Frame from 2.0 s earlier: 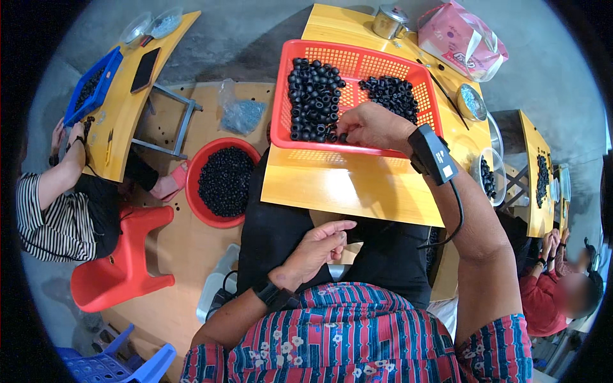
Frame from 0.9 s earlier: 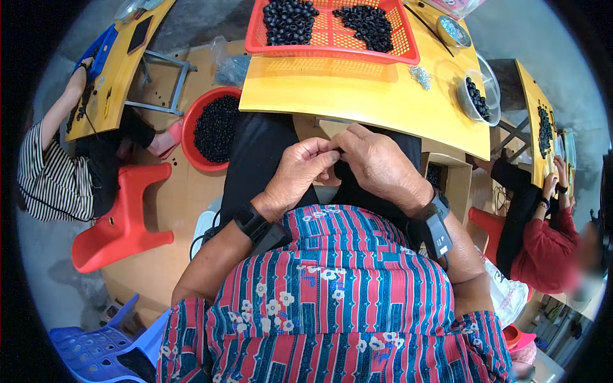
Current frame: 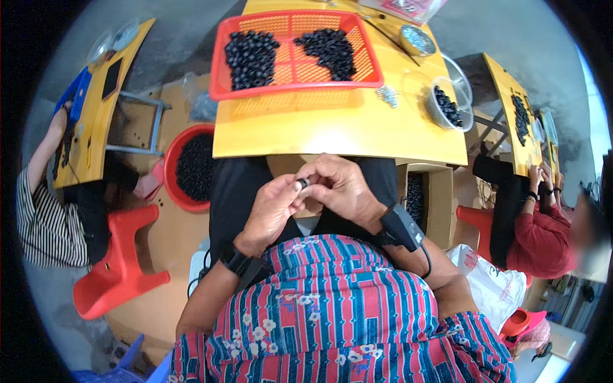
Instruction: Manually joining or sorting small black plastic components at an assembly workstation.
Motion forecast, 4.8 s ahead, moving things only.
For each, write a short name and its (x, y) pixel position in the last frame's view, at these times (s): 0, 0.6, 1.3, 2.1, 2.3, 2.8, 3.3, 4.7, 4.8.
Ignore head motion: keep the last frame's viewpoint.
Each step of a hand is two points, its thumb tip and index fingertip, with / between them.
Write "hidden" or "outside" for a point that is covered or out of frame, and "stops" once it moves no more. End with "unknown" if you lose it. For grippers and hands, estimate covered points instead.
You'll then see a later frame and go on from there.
black round plastic cap: (302, 183) (298, 182) (298, 184) (297, 183) (297, 183) (302, 183) (307, 180) (309, 194) (310, 185)
right hand: (303, 193)/(301, 179) (405, 128)/(408, 120) (418, 124)/(424, 114) (417, 122)/(418, 117) (417, 123)/(416, 121) (399, 130)/(400, 128) (384, 133)/(379, 129) (312, 190)/(310, 185) (314, 183)/(310, 180)

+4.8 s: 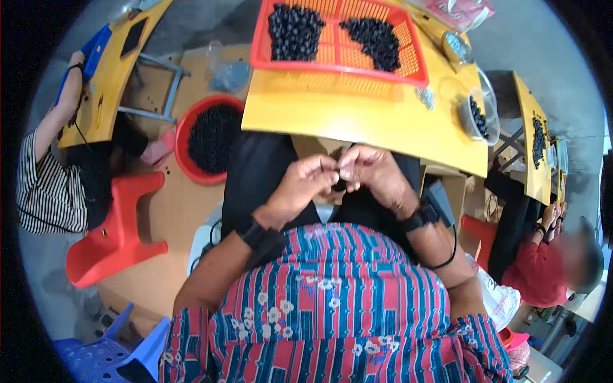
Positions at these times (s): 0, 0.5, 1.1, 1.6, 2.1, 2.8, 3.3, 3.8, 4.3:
small black plastic insert: hidden hidden hidden hidden hidden hidden hidden (378, 76) (397, 159)
right hand: (343, 171)/(340, 166) (341, 170)/(337, 159) (341, 169)/(338, 162) (402, 85)/(397, 76) (373, 59)/(366, 54) (372, 55)/(369, 51) (374, 41)/(376, 40) (385, 79)/(375, 70) (400, 166)/(395, 154)

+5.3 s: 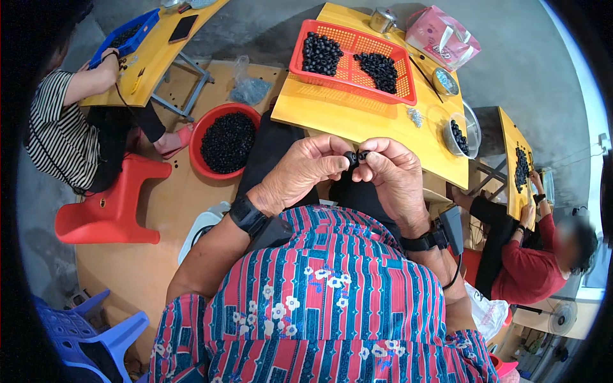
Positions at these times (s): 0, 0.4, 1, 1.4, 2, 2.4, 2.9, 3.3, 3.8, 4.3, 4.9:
small black plastic insert: (363, 155) (363, 161) (362, 161) (360, 162) (355, 161) (356, 162) (358, 159) (358, 161) (358, 163) stops
right hand: (372, 155)/(364, 146) (371, 161)/(363, 153) (368, 163)/(363, 157) (365, 166)/(362, 160) (361, 165)/(359, 160) (362, 165)/(357, 154) (365, 160)/(357, 153) (365, 162)/(358, 154) (365, 164)/(358, 157) (363, 165)/(357, 158) (359, 168)/(352, 159)

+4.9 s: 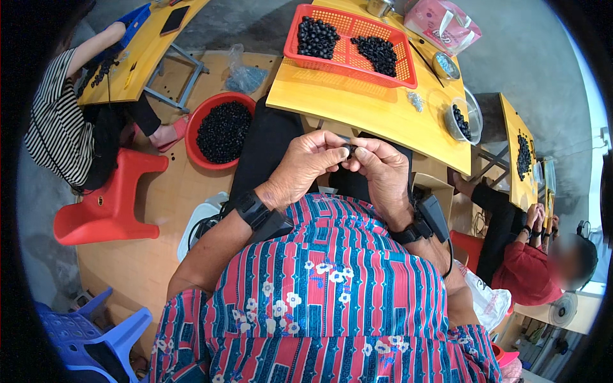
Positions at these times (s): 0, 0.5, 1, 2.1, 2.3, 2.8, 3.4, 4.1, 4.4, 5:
left hand: (343, 151)/(346, 150) (343, 151)/(347, 150) (341, 148)/(345, 147) (342, 153)/(347, 148) (343, 153)/(346, 149) (346, 155)/(349, 145) (336, 157)/(340, 149) (341, 158)/(346, 142) (349, 163)/(352, 144) (351, 158)/(355, 133)
right hand: (359, 152)/(352, 142) (358, 152)/(354, 141) (357, 152)/(353, 141) (362, 148)/(347, 150) (363, 148)/(344, 156) (363, 145)/(345, 153) (356, 147)/(343, 160) (347, 150)/(334, 155) (347, 157)/(337, 156) (350, 149)/(336, 149)

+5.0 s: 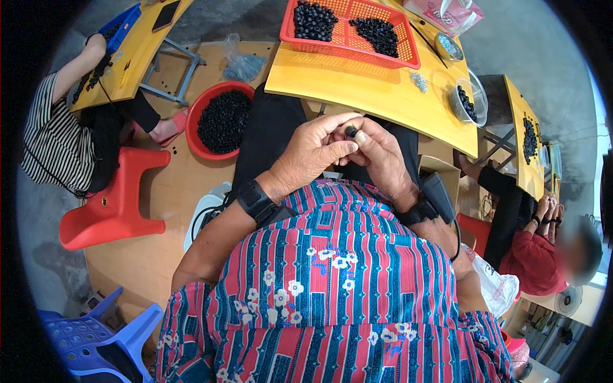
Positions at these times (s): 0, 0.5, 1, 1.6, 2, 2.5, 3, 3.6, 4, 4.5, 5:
left hand: (355, 143)/(358, 117) (348, 138)/(356, 124) (350, 137)/(355, 121) (350, 138)/(354, 126) (345, 138)/(350, 129) (347, 137)/(350, 131) (342, 137)/(347, 130) (340, 137)/(344, 130) (343, 137)/(346, 130) (342, 138)/(347, 131) (344, 142)/(350, 132)
right hand: (355, 133)/(340, 134) (373, 124)/(350, 137) (354, 136)/(340, 138) (349, 138)/(338, 139) (365, 127)/(348, 137) (366, 128)/(350, 137) (361, 129)/(347, 140) (360, 130)/(348, 134) (359, 132)/(352, 128) (359, 132)/(348, 135) (362, 132)/(346, 140)

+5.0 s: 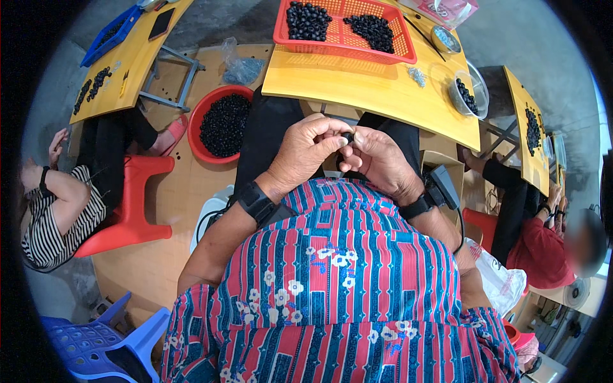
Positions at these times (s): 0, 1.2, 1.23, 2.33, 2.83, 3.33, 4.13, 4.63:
black round plastic cap: (347, 138) (390, 105) (401, 101) hidden hidden hidden hidden hidden
black round plastic cap: hidden hidden hidden (324, 54) (318, 52) (334, 50) (371, 47) (361, 127)
left hand: (342, 143)/(348, 131) (330, 134)/(335, 114) (329, 136)/(335, 118) (336, 145)/(345, 136) (338, 141)/(348, 136) (338, 140)/(348, 135) (337, 145)/(345, 139) (351, 140)/(351, 131)
right hand: (359, 131)/(344, 140) (388, 112)/(382, 108) (401, 106)/(396, 102) (346, 43)/(339, 37) (330, 62)/(323, 54) (335, 65)/(331, 60) (381, 53)/(372, 38) (365, 133)/(363, 113)

